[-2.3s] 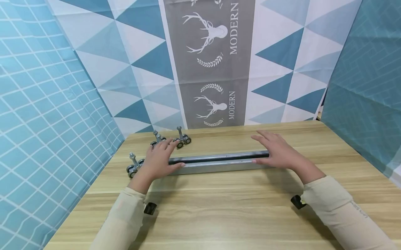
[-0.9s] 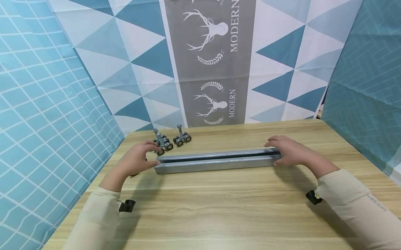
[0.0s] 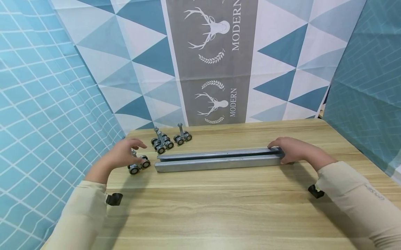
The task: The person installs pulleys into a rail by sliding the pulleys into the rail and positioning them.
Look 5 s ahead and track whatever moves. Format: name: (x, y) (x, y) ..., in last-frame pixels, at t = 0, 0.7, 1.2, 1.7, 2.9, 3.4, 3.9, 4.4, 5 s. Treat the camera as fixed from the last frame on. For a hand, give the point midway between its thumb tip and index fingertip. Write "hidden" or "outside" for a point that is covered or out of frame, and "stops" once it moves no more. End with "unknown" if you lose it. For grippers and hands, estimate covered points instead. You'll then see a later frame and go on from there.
four-wheel metal pulley with bolt: (138, 164) (138, 164) (138, 163) (138, 163) (137, 163) (139, 162) (144, 162) (147, 162) (151, 162)
left hand: (140, 155) (135, 149) (133, 151) (133, 156) (130, 157) (131, 157) (138, 157) stops

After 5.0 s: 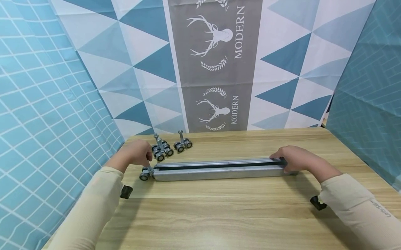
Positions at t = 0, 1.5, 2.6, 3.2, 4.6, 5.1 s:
four-wheel metal pulley with bolt: (150, 172) (162, 169) (177, 166) (186, 164) (201, 163) (206, 162)
left hand: (140, 163) (152, 159) (171, 163) (184, 161) (199, 160) (204, 160)
right hand: (276, 167) (276, 167) (276, 167) (276, 166) (283, 165) (286, 167)

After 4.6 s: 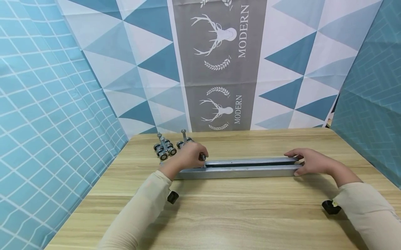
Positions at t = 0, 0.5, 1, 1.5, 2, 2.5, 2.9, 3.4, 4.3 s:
four-wheel metal pulley with bolt: (204, 162) (209, 162) (215, 161) (221, 161) (228, 160) (234, 160) (240, 160) (250, 160) (264, 159)
left hand: (202, 160) (207, 159) (214, 159) (220, 158) (227, 158) (234, 158) (240, 158) (249, 157) (266, 156)

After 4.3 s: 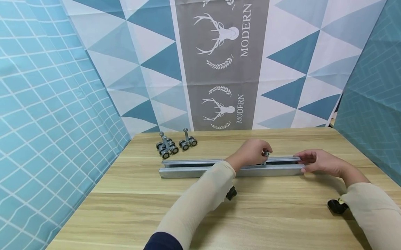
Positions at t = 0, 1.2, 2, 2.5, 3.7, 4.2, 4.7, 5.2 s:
four-wheel metal pulley with bolt: (266, 158) (279, 157) (285, 157) stops
left hand: (267, 155) (282, 154) (287, 154) (290, 154) (263, 158) (246, 156) (227, 157) (208, 154)
right hand: (297, 164) (297, 163) (297, 163) (297, 163) (290, 163) (289, 164) (289, 168) (285, 167)

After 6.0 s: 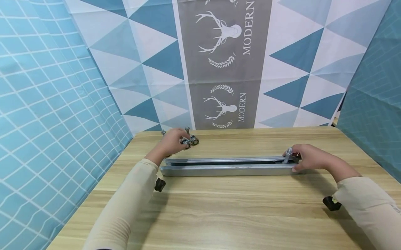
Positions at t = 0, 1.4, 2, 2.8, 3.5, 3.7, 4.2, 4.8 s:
four-wheel metal pulley with bolt: hidden (171, 149) (167, 152) (155, 157) (149, 165) (151, 167) (157, 168) (162, 166)
left hand: (185, 143) (166, 138) (161, 142) (144, 145) (139, 156) (142, 158) (147, 159) (153, 157)

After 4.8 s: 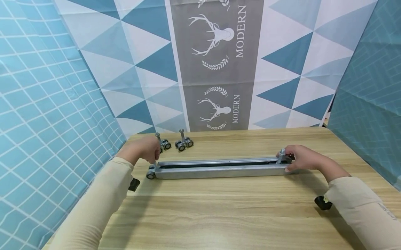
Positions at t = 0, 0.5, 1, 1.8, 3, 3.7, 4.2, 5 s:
four-wheel metal pulley with bolt: (156, 169) (161, 167) (167, 166) (175, 165) (188, 164) (198, 163) (204, 162) (214, 162)
left hand: (147, 160) (152, 159) (157, 158) (166, 159) (182, 158) (195, 158) (201, 157) (210, 157)

